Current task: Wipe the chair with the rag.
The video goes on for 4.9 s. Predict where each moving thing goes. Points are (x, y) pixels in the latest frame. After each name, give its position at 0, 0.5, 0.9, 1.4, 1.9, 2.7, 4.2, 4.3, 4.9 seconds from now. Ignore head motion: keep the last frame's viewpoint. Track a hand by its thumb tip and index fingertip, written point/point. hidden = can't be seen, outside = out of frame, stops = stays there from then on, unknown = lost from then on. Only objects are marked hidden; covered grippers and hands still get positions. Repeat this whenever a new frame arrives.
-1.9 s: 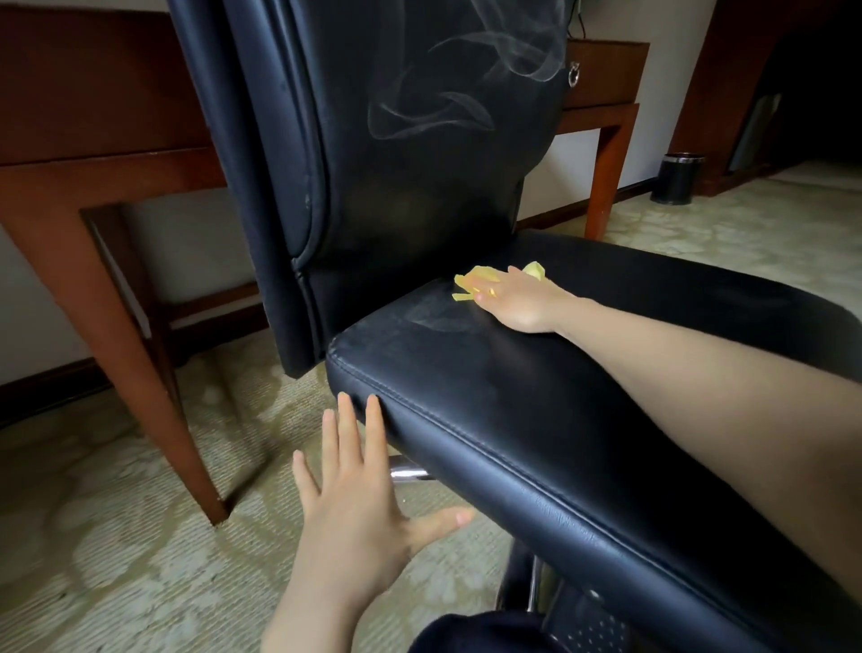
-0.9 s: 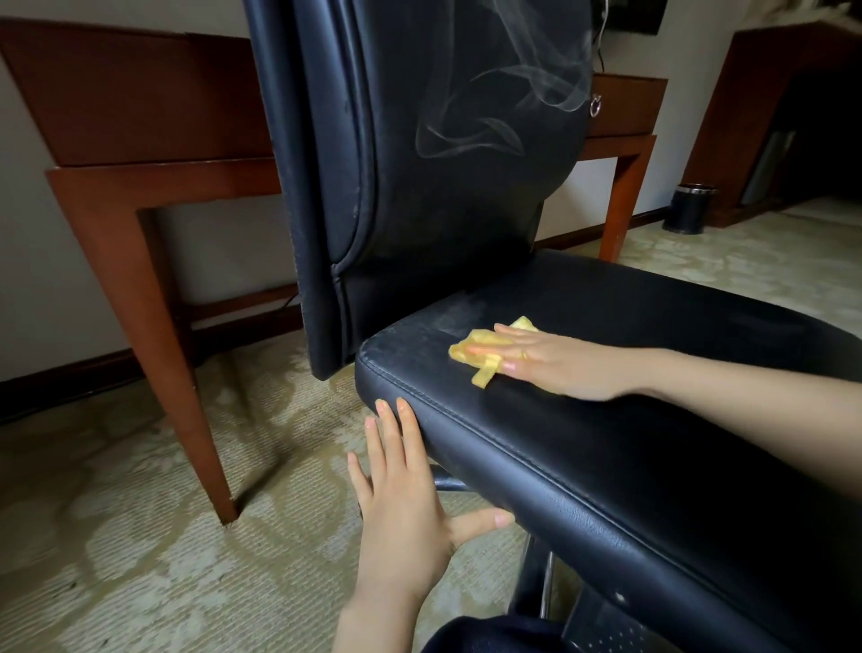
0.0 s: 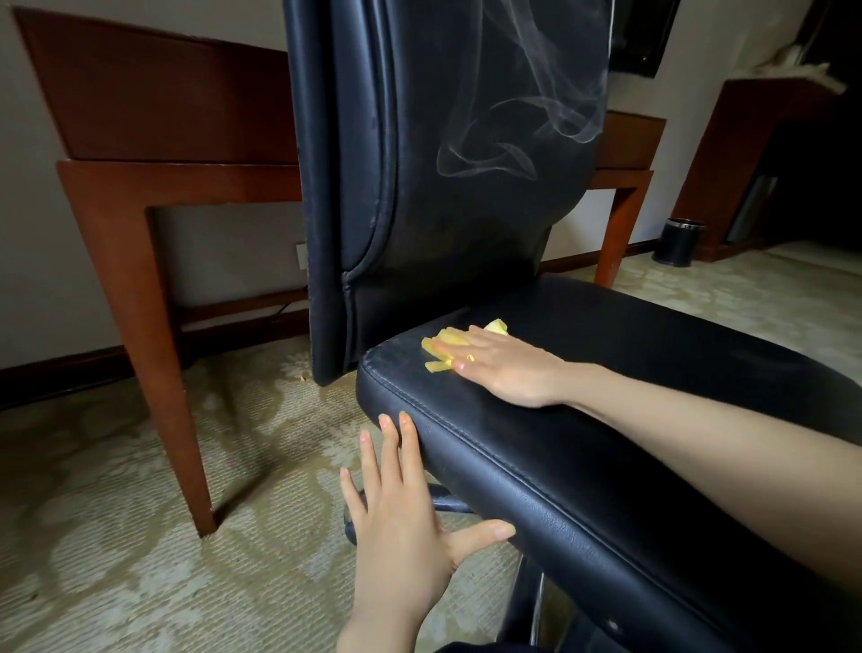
yellow rag: (458, 343) (535, 414) (534, 388) (549, 367) (510, 365) (459, 307) (409, 321) (406, 318) (407, 392)
black leather office chair: (485, 307) (494, 314) (492, 308) (491, 301) (490, 306) (465, 334) (477, 316) (474, 317) (483, 316)
left hand: (514, 529)/(389, 411) (529, 539)/(396, 421) (533, 546)/(394, 422) (539, 548)/(397, 421) (531, 541)/(395, 424) (538, 535)/(415, 459) (498, 514)/(396, 402) (489, 509)/(396, 400) (489, 509)/(399, 401)
right hand: (454, 357)/(433, 334) (538, 361)/(526, 348) (544, 329)/(551, 345) (513, 332)/(519, 331) (505, 369)/(506, 358) (469, 296)/(469, 288) (404, 317)/(410, 305) (403, 312)/(411, 298) (411, 406)/(406, 386)

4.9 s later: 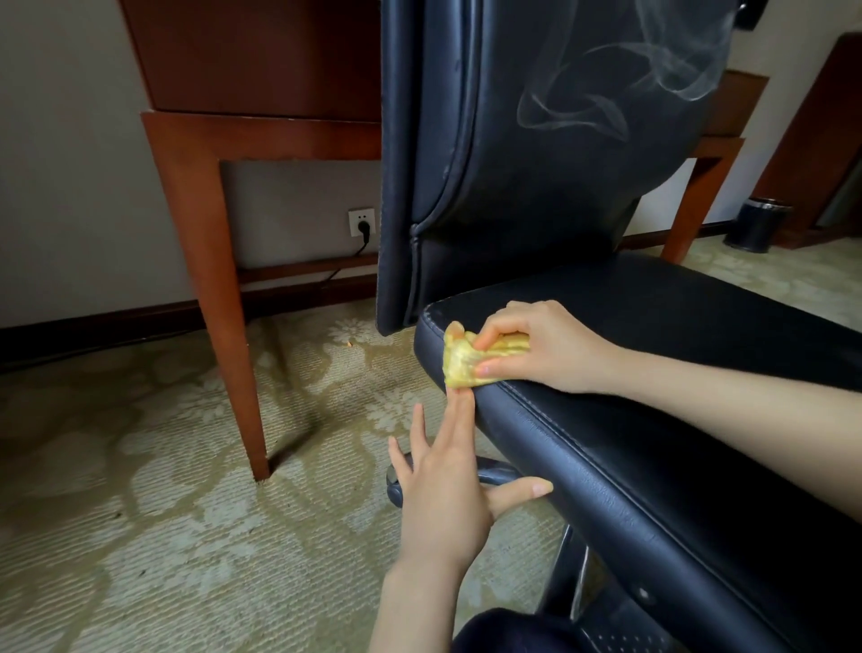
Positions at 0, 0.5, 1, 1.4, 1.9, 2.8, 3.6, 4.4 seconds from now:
yellow rag: (471, 358) (559, 299) (495, 286) (462, 285) (466, 363) (725, 538) (612, 312) (742, 547)
black leather office chair: (559, 283) (557, 269) (559, 278) (562, 276) (570, 283) (607, 292) (587, 288) (605, 295)
left hand: (554, 483)/(460, 367) (552, 485)/(457, 372) (552, 480)/(460, 371) (553, 483)/(464, 373) (557, 486)/(477, 374) (552, 484)/(461, 377) (528, 459)/(487, 373) (537, 427)/(484, 379)
right hand: (473, 373)/(469, 353) (558, 299)/(563, 287) (500, 278)/(502, 268) (468, 287)/(466, 280) (474, 377)/(465, 361) (743, 559)/(737, 538) (606, 309)/(606, 300) (746, 583)/(765, 585)

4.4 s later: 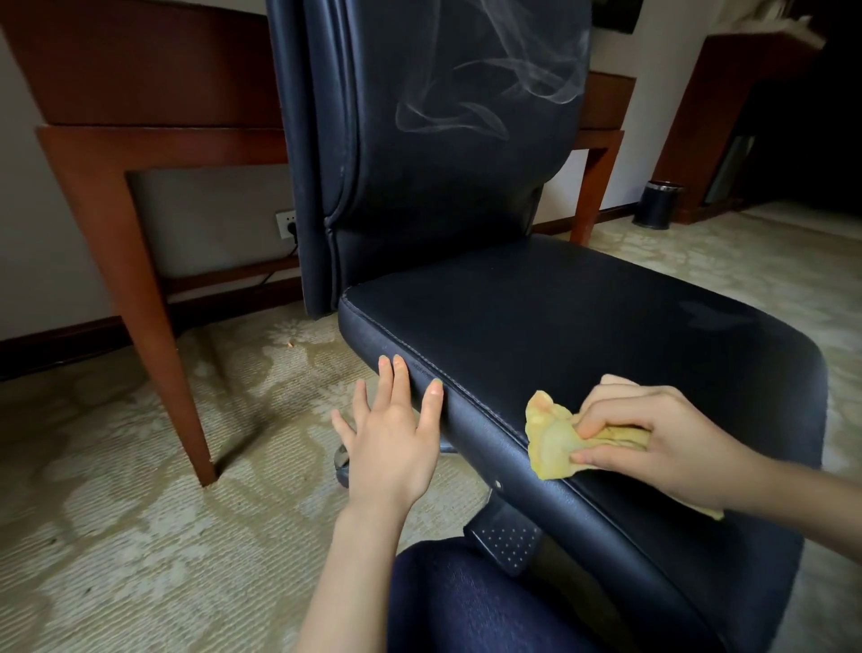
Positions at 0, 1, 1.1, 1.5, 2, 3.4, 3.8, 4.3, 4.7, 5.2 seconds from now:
yellow rag: (566, 439) (372, 313) (363, 321) (441, 415) (723, 392) (781, 380) (646, 370) (519, 355) (364, 281) (355, 313)
black leather office chair: (478, 269) (555, 272) (563, 276) (566, 283) (554, 282) (551, 287) (549, 281) (575, 288) (525, 273) (513, 277)
left hand: (432, 381)/(392, 350) (347, 371)/(336, 360) (329, 371)/(329, 358) (397, 367)/(371, 336) (504, 421)/(470, 365) (502, 418)/(468, 376) (500, 413)/(469, 369) (447, 384)/(423, 325) (346, 327)/(346, 326) (377, 375)/(334, 362)
right hand: (569, 463)/(578, 461) (367, 309)/(368, 296) (359, 318)/(361, 307) (450, 439)/(444, 425) (722, 411)/(728, 397) (785, 379)/(796, 366) (650, 370)/(649, 369) (517, 368)/(520, 351) (359, 284)/(356, 272) (356, 324)/(354, 317)

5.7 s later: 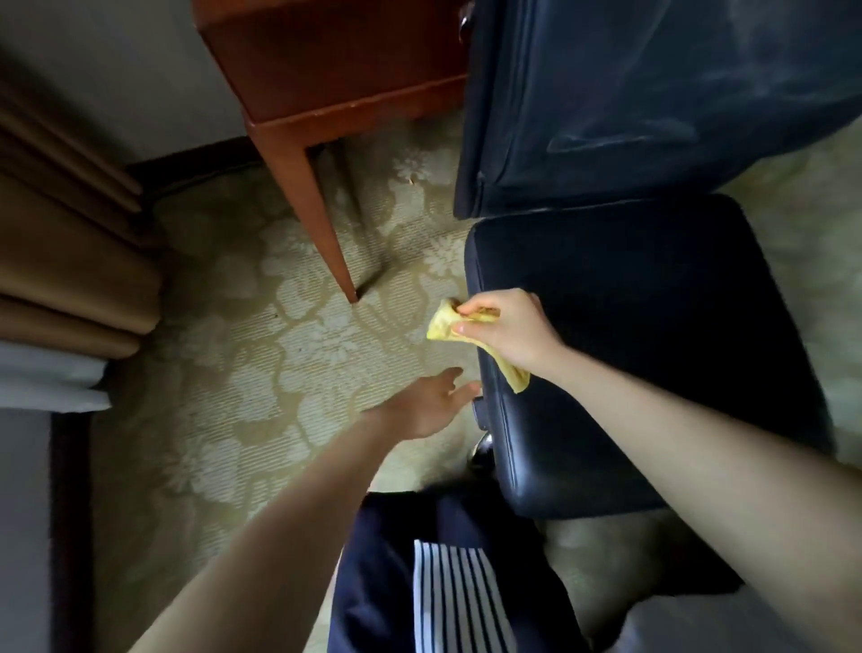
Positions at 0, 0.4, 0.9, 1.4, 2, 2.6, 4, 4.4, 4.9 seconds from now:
yellow rag: (465, 330) outside hidden hidden hidden outside outside outside outside
black leather office chair: (626, 222) (626, 222) (626, 222) (626, 222) (626, 222) (587, 158) (616, 166) (582, 143) (604, 125)
left hand: (482, 379)/(460, 366) outside unknown
right hand: (453, 323)/(454, 307) outside unknown

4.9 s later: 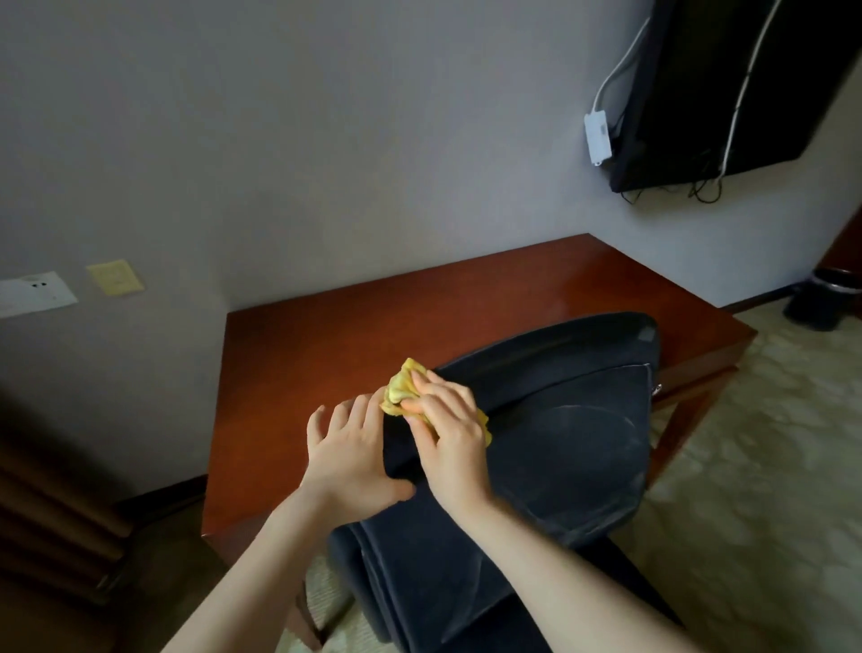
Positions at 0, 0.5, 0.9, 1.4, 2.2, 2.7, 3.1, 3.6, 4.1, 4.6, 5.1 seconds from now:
yellow rag: (408, 390) (519, 341) (658, 353) (629, 322) (414, 402) (298, 495) (422, 444) (534, 381) (355, 434) (348, 477) (570, 400)
black leather office chair: (519, 505) (505, 513) (492, 507) (485, 511) (507, 519) (509, 518) (516, 515) (513, 506) (514, 503) (518, 516) (513, 520)
left hand: (418, 474)/(388, 379) (414, 453)/(381, 374) (402, 490)/(364, 387) (379, 506)/(361, 391) (353, 529)/(331, 445) (315, 591)/(262, 515) (351, 565)/(317, 484) (411, 561)/(382, 477) (359, 619)/(320, 540) (334, 589)/(288, 520) (522, 509)/(477, 439)
right hand: (405, 411)/(401, 404) (528, 363)/(521, 354) (666, 335)/(664, 325) (632, 334)/(635, 322) (437, 424)/(420, 409) (325, 512)/(303, 527) (468, 455)/(435, 470) (570, 402)/(541, 391) (374, 439)/(358, 444) (373, 482)/(357, 497) (601, 423)/(573, 417)

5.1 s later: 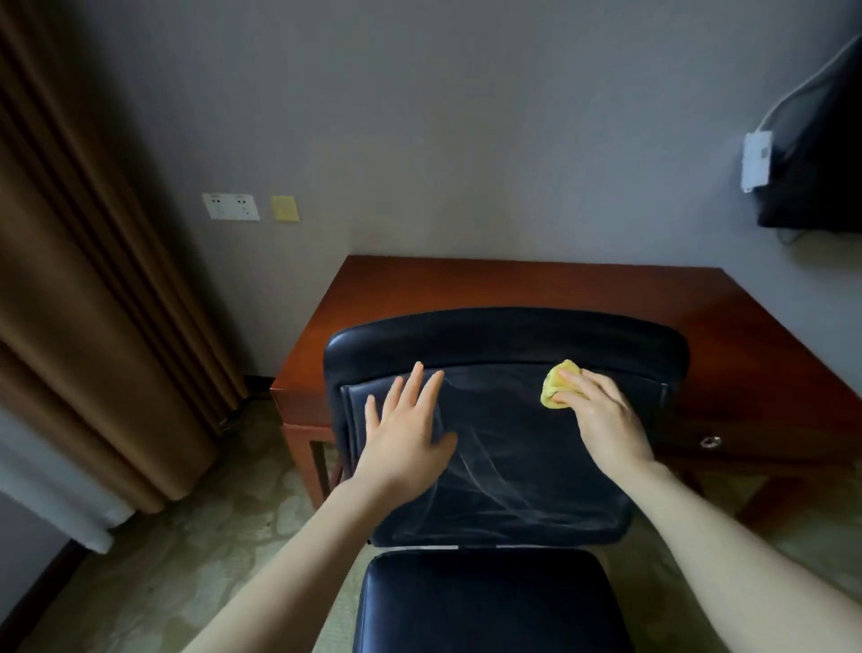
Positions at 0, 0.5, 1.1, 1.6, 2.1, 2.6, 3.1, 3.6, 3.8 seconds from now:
yellow rag: (560, 385) (598, 532) outside outside outside outside (672, 360) (690, 378) (732, 395)
black leather office chair: (496, 491) (480, 528) (480, 528) (480, 528) (480, 528) (480, 528) (481, 531) (485, 538) (498, 534)
left hand: (451, 425)/(438, 362) (593, 563)/(574, 495) outside/(539, 612) outside/(731, 623) outside (812, 603)/(748, 567) (686, 577)/(680, 558) (710, 547)/(712, 529) (712, 540)/(713, 523)
right hand: (582, 416)/(558, 401) (637, 496)/(622, 462) outside/(608, 619) outside outside (854, 582)/(840, 535) (656, 341)/(645, 307) (658, 348)/(651, 322) (701, 365)/(696, 340)

